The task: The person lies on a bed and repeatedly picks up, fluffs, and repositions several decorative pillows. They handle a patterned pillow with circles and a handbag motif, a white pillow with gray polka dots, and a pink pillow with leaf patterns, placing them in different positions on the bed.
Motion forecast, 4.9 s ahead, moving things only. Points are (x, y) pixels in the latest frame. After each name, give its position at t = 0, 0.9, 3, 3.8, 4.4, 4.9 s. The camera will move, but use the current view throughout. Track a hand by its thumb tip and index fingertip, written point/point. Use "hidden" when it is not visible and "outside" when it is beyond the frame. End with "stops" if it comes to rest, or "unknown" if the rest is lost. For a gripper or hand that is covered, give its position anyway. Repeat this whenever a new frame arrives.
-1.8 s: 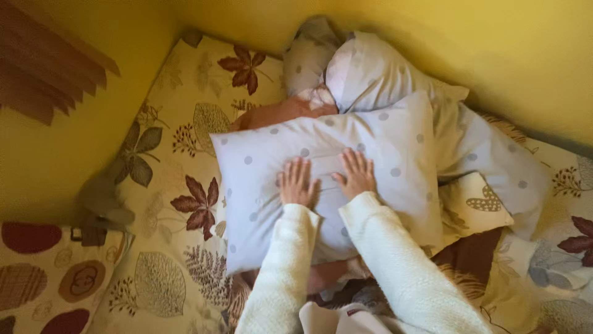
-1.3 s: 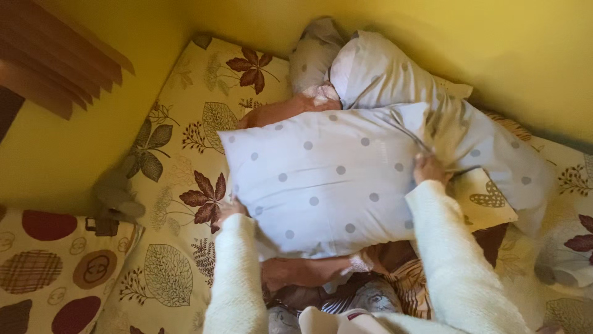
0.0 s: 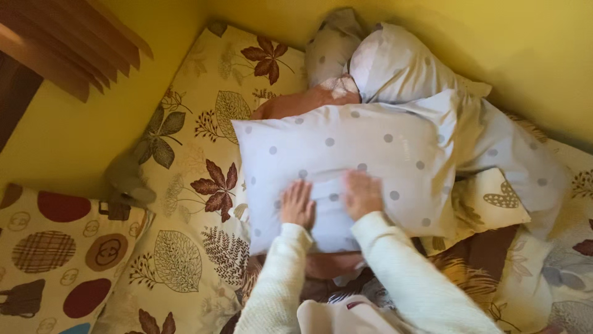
white pillow with gray polka dots: (345, 176) (342, 175) (351, 150) (327, 155) (335, 153) (332, 157)
left hand: (310, 201)/(304, 182) (239, 152)/(242, 158) (287, 133)/(275, 115) (274, 144)/(254, 137) (321, 141)/(310, 132) (234, 151)/(221, 147)
right hand: (346, 196)/(349, 174) (436, 130)/(439, 131) (530, 118)/(523, 112) (364, 130)/(366, 119) (322, 137)/(328, 131) (452, 109)/(443, 119)

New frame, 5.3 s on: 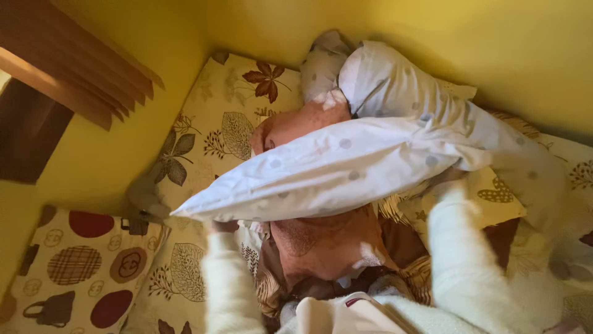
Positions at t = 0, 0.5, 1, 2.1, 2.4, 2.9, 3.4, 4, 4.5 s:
white pillow with gray polka dots: (334, 169) (327, 145) (321, 152) (327, 171) (329, 175) (330, 171) (325, 156) (322, 155) (327, 161)
left hand: (217, 204)/(222, 195) (231, 178)/(223, 170) (179, 166)/(194, 167) (260, 188)/(249, 175) (256, 224)/(243, 223) (243, 224)/(251, 229) (203, 184)/(214, 185) (219, 189)/(217, 190) (240, 168)/(226, 181)
right hand: (477, 121)/(462, 121) (431, 131)/(440, 127) (457, 109)/(456, 107) (383, 150)/(388, 147) (400, 175)/(416, 160) (446, 198)/(426, 191) (437, 172)/(460, 194) (427, 164)/(431, 160) (419, 129)/(425, 131)

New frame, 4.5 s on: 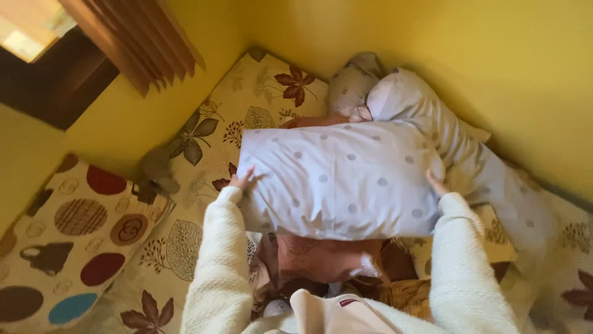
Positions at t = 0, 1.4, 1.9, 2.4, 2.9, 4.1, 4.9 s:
white pillow with gray polka dots: (338, 181) (203, 227) (92, 276) (66, 274) (54, 279) (39, 279) (45, 295)
left hand: (256, 170)/(237, 178) (115, 288)/(104, 284) outside outside outside outside (75, 212)/(80, 209)
right hand: (429, 171)/(434, 174) (296, 170)/(304, 162) (183, 190)/(191, 179) (146, 213)/(158, 190) (107, 182)/(135, 161) (117, 161)/(101, 155) (103, 194)/(86, 186)

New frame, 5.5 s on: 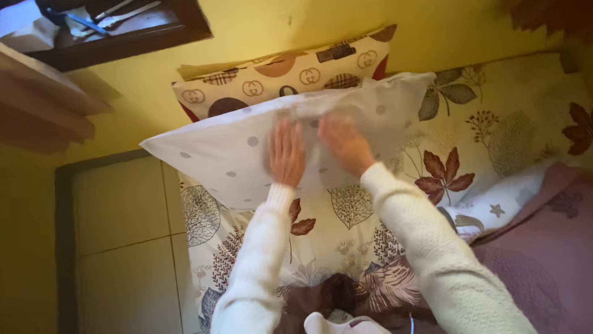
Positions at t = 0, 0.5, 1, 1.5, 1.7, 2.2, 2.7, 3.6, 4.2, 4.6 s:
white pillow with gray polka dots: (296, 141) (302, 125) (293, 118) (293, 134) (286, 130) stops
pink pillow with leaf patterns: (547, 255) (547, 255) (547, 255) (547, 255) (547, 255) (547, 255) (547, 255) (561, 288) (551, 278) (590, 321)
left hand: (300, 146)/(295, 127) (224, 139)/(204, 121) (259, 180)/(244, 162) (251, 213)/(217, 212) (276, 210)/(245, 209) (334, 189)/(319, 174) (377, 206)/(370, 190) (503, 275)/(477, 252) (512, 287)/(482, 274) outside
right hand: (337, 145)/(327, 127) (376, 91)/(391, 66) (344, 152)/(335, 133) (388, 155)/(407, 128) (387, 171)/(411, 149) (460, 213)/(482, 199) (524, 262)/(544, 252) outside outside outside

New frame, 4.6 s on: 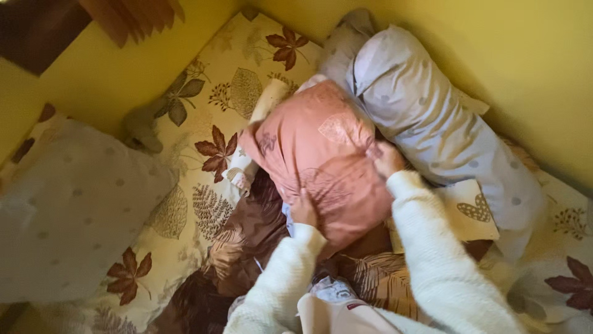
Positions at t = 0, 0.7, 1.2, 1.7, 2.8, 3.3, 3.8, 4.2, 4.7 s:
pink pillow with leaf patterns: (322, 162) (342, 145) (344, 156) (340, 167) (323, 173) (316, 180) (328, 174) (346, 143) (337, 145)
left hand: (304, 191)/(307, 195) (302, 151)/(292, 140) (297, 156)/(288, 141) (327, 180)/(326, 161) (358, 111)/(359, 87) (318, 132)/(303, 119) (273, 143)/(264, 148) (258, 124)/(261, 122) (256, 156)/(256, 154)
right hand: (368, 151)/(372, 149) (354, 124)/(361, 105) (337, 161)/(339, 151) (330, 174)/(333, 160) (372, 119)/(385, 104) (369, 148)/(383, 138) (398, 157)/(409, 165) (436, 141)/(448, 142) (414, 151)/(419, 154)

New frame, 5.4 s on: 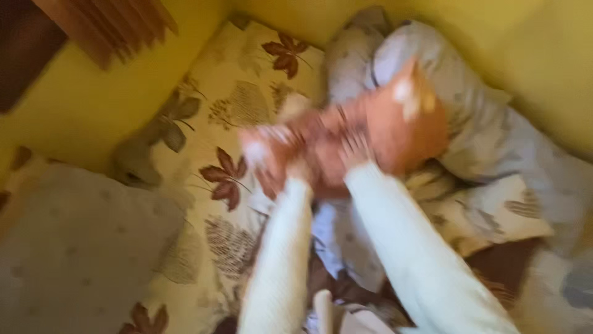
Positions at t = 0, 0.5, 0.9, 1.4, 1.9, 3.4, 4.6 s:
pink pillow with leaf patterns: (345, 139) (362, 160) (357, 160) (346, 173) (337, 156) (349, 182) (355, 183)
left hand: (315, 158)/(310, 145) (336, 134)/(327, 112) (344, 142)/(328, 122) (349, 172)/(341, 153) (330, 161)/(327, 143) (262, 174)/(254, 177) (335, 185)/(322, 166)
right hand: (340, 149)/(345, 133) (351, 141)/(358, 122) (352, 142)/(358, 122) (369, 171)/(376, 157) (385, 156)/(391, 155) (428, 167)/(426, 171) (340, 181)/(348, 165)

